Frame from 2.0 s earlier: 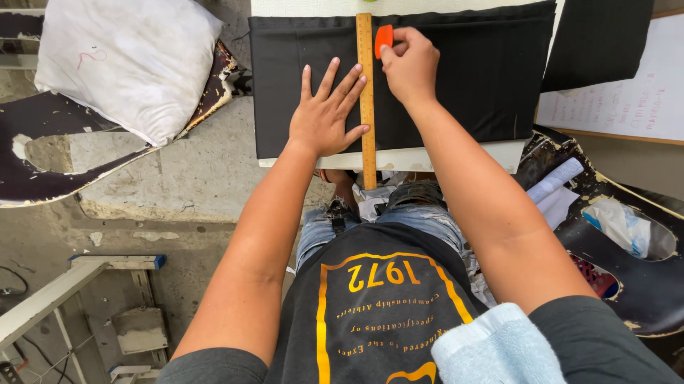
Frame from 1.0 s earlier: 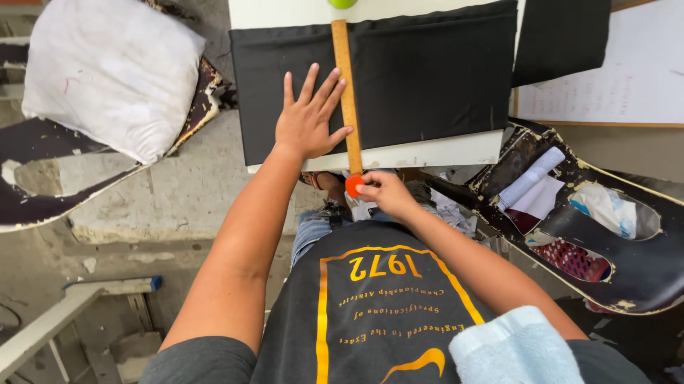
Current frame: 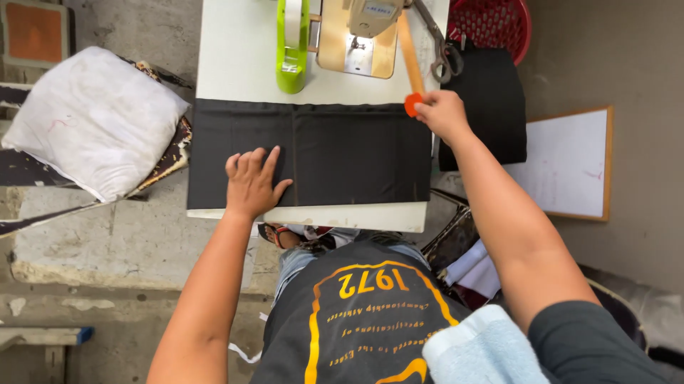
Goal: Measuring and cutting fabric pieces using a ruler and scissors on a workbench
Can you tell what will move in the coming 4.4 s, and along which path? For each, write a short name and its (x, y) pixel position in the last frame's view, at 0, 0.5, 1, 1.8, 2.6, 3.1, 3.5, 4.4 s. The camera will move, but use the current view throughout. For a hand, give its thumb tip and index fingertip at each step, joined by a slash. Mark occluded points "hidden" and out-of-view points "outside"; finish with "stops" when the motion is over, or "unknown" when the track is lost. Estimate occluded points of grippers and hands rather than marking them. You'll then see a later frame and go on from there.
orange tailor's chalk: (414, 103) (393, 48) stops
large metal scissors: (438, 45) (462, 25) (453, 58) (318, 268) (295, 237) (295, 219) (295, 202) (291, 173)
left hand: (290, 180)/(277, 147) (292, 178)/(282, 157) (290, 181)/(282, 169) (279, 204)/(274, 191) (283, 203)/(282, 201) (279, 202)/(280, 202) (279, 200)/(281, 202) (278, 211)/(284, 203)
right hand: (414, 105)/(419, 100) (439, 48)/(435, 37) (445, 79)/(460, 70) (309, 294)/(317, 301) (281, 255)/(292, 257) (282, 244)/(294, 244) (283, 228)/(294, 230) (284, 200)/(291, 201)

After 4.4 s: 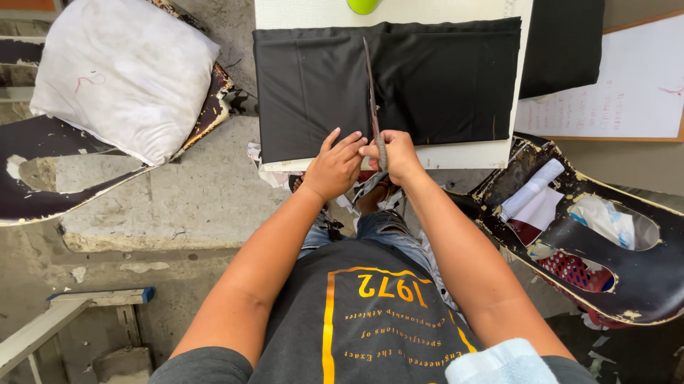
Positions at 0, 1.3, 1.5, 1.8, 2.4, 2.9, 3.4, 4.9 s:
large metal scissors: (375, 115) (373, 91) (372, 95) (372, 87) (374, 95) (372, 98) (531, 65) outside
large black fabric piece: (390, 89) (390, 90) (391, 90) (394, 93) (395, 87) (434, 89) stops
small black fabric offcut: hidden hidden hidden hidden hidden (307, 96) (232, 154) (512, 314)
left hand: (362, 160)/(367, 151) (362, 163)/(367, 156) (361, 164)/(366, 158) (360, 167)/(366, 161) (346, 149)/(352, 142) (344, 157)/(346, 149) (184, 163)/(184, 161) (445, 336)/(458, 298)
right hand: (363, 147)/(370, 148) (358, 121)/(374, 127) (355, 120)/(373, 130) (355, 120)/(373, 128) (359, 125)/(374, 128) (359, 130)/(376, 134) (500, 96)/(502, 100) (555, 357)/(555, 338)

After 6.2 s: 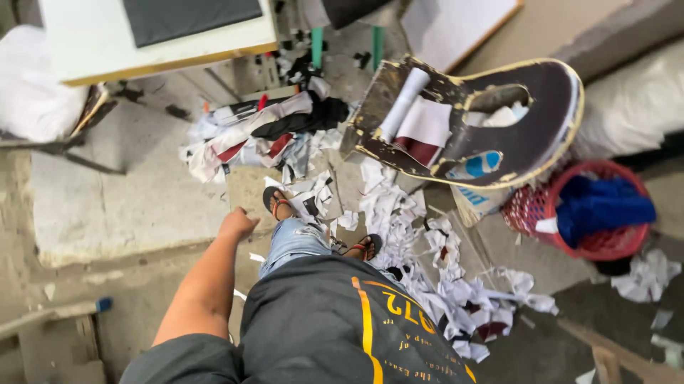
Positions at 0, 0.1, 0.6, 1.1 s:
left hand: (260, 218)/(245, 214) (253, 223)/(239, 221) (152, 128)/(153, 131) (139, 34)/(126, 40)
right hand: (648, 355)/(651, 328) (590, 311)/(589, 291) (312, 162)/(314, 155) (242, 93)/(247, 89)

